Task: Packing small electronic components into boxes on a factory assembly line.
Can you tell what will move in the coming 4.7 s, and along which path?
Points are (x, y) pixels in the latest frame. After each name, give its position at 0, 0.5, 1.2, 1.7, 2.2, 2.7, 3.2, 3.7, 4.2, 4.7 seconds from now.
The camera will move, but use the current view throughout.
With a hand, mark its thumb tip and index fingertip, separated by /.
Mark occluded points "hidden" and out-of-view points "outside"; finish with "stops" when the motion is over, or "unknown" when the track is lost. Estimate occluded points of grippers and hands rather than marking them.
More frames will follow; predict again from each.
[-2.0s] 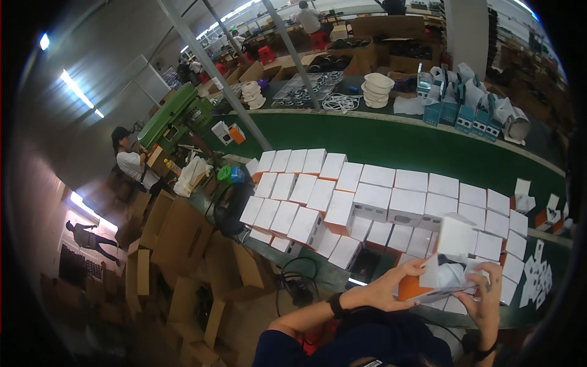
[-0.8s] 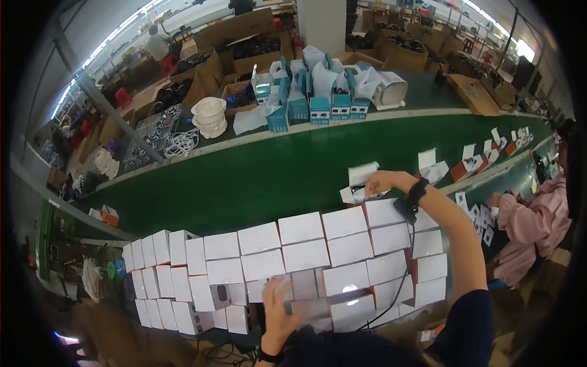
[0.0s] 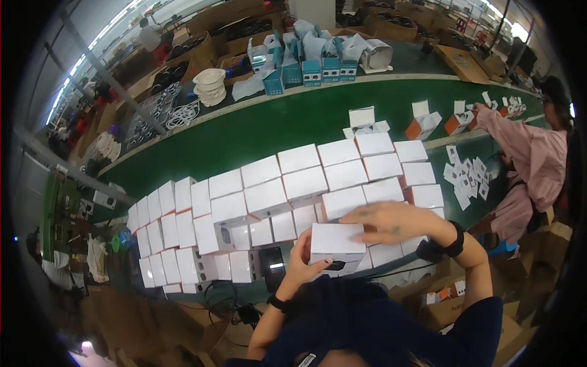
white and orange product box: (338, 246) (339, 289) (330, 271) (330, 282) (335, 280) (339, 278) (342, 281) (340, 269) (327, 285) (366, 273)
left hand: (331, 260)/(318, 228) (322, 263)/(334, 249) (345, 280)/(312, 246) (342, 290)/(318, 255) (344, 289)/(319, 253) (348, 289)/(324, 251) (353, 289)/(337, 251) (350, 291)/(311, 249) (345, 291)/(309, 251) (349, 284)/(346, 273)
right hand: (359, 238)/(346, 221) (355, 293)/(320, 268) (346, 260)/(340, 224) (352, 275)/(342, 236) (356, 273)/(344, 232) (362, 273)/(349, 230) (368, 276)/(353, 235) (369, 246)/(352, 230) (354, 289)/(351, 272) (346, 288)/(335, 279)

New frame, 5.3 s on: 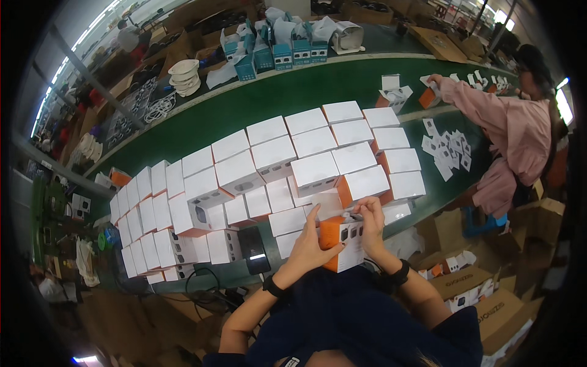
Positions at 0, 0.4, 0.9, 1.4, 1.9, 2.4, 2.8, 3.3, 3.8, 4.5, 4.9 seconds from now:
white and orange product box: (341, 241) (328, 231) (317, 228) (324, 227) (352, 125) (349, 86) (342, 112) (351, 93) stops
white and orange product box: (315, 172) (315, 172) (315, 172) (315, 172) (315, 172) (319, 180) (316, 187) (308, 203) (323, 247) (314, 228) (334, 236)
left hand: (342, 246)/(320, 208) (319, 254)/(317, 216) (298, 248)/(289, 231) (305, 243)/(300, 226) (297, 224)/(282, 198) (318, 200)/(295, 173) (318, 204)/(297, 180) (313, 225)/(293, 192) (321, 257)/(302, 216) (326, 251)/(310, 211) (326, 259)/(317, 212)
right hand: (365, 209)/(361, 205) (340, 233)/(344, 208) (351, 220)/(347, 214) (335, 249)/(329, 242) (379, 144)/(388, 140) (353, 89)/(354, 83) (352, 120)/(348, 121) (338, 167)/(325, 154) (335, 247)/(312, 224) (341, 227)/(322, 211) (358, 226)/(340, 212)

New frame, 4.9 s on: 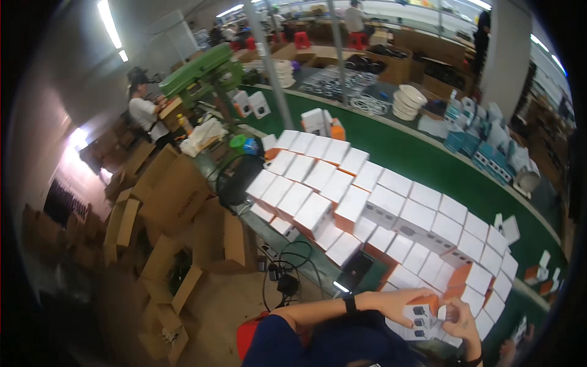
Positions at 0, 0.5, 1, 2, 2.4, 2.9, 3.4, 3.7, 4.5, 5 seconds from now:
white and orange product box: (426, 317) (413, 318) (422, 308) (487, 254) (497, 179) (474, 218) (516, 232) stops
white and orange product box: (444, 231) (444, 231) (444, 231) (444, 231) (444, 231) (444, 231) (446, 253) (449, 269) (437, 290) (434, 290)
left hand: (406, 327)/(432, 293) (406, 320)/(436, 295) (409, 318)/(424, 298) (446, 244)/(446, 221) (436, 218)/(442, 200) (428, 257)/(443, 231) (427, 269)/(442, 243) (432, 279)/(437, 236) (422, 313)/(438, 272) (418, 307)/(430, 262)
right hand: (442, 324)/(442, 306) (429, 310)/(417, 310) (422, 316)/(435, 301) (453, 293)/(456, 274) (493, 193)/(497, 189) (467, 233)/(464, 232) (460, 258)/(461, 227) (449, 289)/(452, 255) (433, 310)/(451, 277) (454, 299)/(452, 284)

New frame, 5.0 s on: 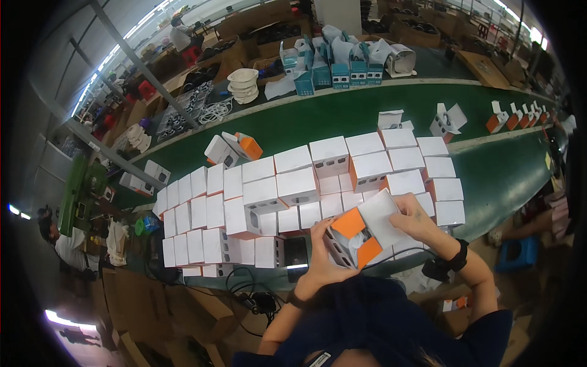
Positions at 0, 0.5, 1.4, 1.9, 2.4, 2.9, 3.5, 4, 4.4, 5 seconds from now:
white and orange product box: (356, 239) (339, 244) (344, 231) (333, 240) (328, 237) (339, 63) (352, 117) (398, 123) stops
white and orange product box: (297, 184) (297, 184) (297, 184) (297, 184) (297, 184) (297, 184) (297, 184) (301, 197) (313, 200) (325, 209)
left hand: (360, 258)/(329, 220) (359, 253)/(331, 220) (323, 222)/(327, 215) (337, 242)/(333, 221) (343, 251)/(332, 229) (327, 227)/(318, 208) (297, 221)/(283, 195) (299, 234)/(286, 209) (316, 239)/(300, 213) (330, 227)/(306, 208)
right hand: (388, 228)/(376, 214) (365, 227)/(359, 230) (382, 232)/(383, 216) (369, 246)/(366, 232) (378, 247)/(373, 243) (399, 99)/(402, 94) (384, 146)/(384, 141) unknown

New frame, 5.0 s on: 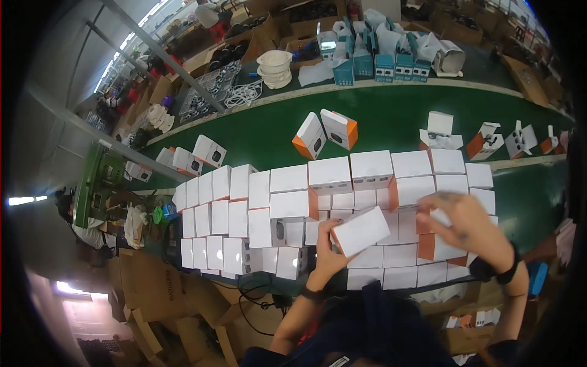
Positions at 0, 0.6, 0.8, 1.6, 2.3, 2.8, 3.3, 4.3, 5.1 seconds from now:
white and orange product box: (360, 231) (385, 281) (386, 290) (391, 288) (375, 282) (385, 299) (386, 307) (305, 310) (183, 275)
left hand: (360, 247)/(338, 224) (385, 300)/(381, 267) (385, 304)/(380, 260) (393, 302)/(390, 262) (378, 300)/(380, 263) (378, 310)/(381, 270) (380, 320)/(386, 278) (329, 317)/(289, 279) (186, 276)/(170, 281)
right hand: (426, 219)/(427, 203) (403, 283)/(399, 237) (400, 289)/(392, 248) (407, 292)/(405, 244) (391, 297)/(390, 252) (392, 303)/(390, 262) (395, 309)/(390, 274) (384, 287)/(384, 252) (348, 263)/(349, 243)

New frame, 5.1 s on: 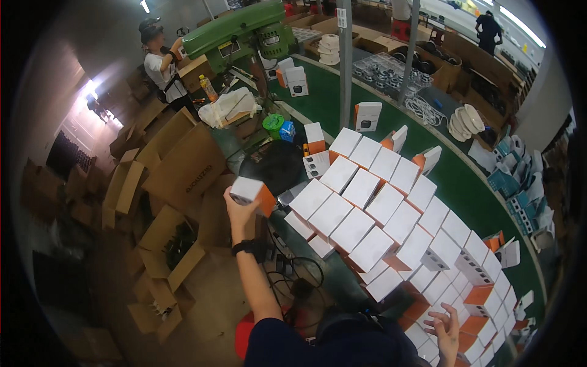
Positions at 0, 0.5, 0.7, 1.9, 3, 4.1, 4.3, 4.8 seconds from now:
white and orange product box: (252, 196) (254, 209) (239, 176) (253, 144) stops
white and orange product box: (470, 350) (470, 350) (470, 350) (470, 350) (458, 350) (460, 354) (454, 340) (446, 330)
left hand: (256, 201)/(230, 187) (258, 213)/(236, 200) (243, 176)/(219, 176) (375, 259)/(380, 224) (421, 351)/(445, 330) (433, 366)/(469, 328) (435, 365)/(460, 316) (434, 333)/(449, 307)
right hand: (438, 319)/(445, 305) (425, 324)/(431, 308) (419, 322)/(421, 309) (411, 318)/(415, 309) (453, 360)/(465, 346) (474, 360)/(484, 335) (466, 347)/(474, 331) (444, 355)/(449, 347)

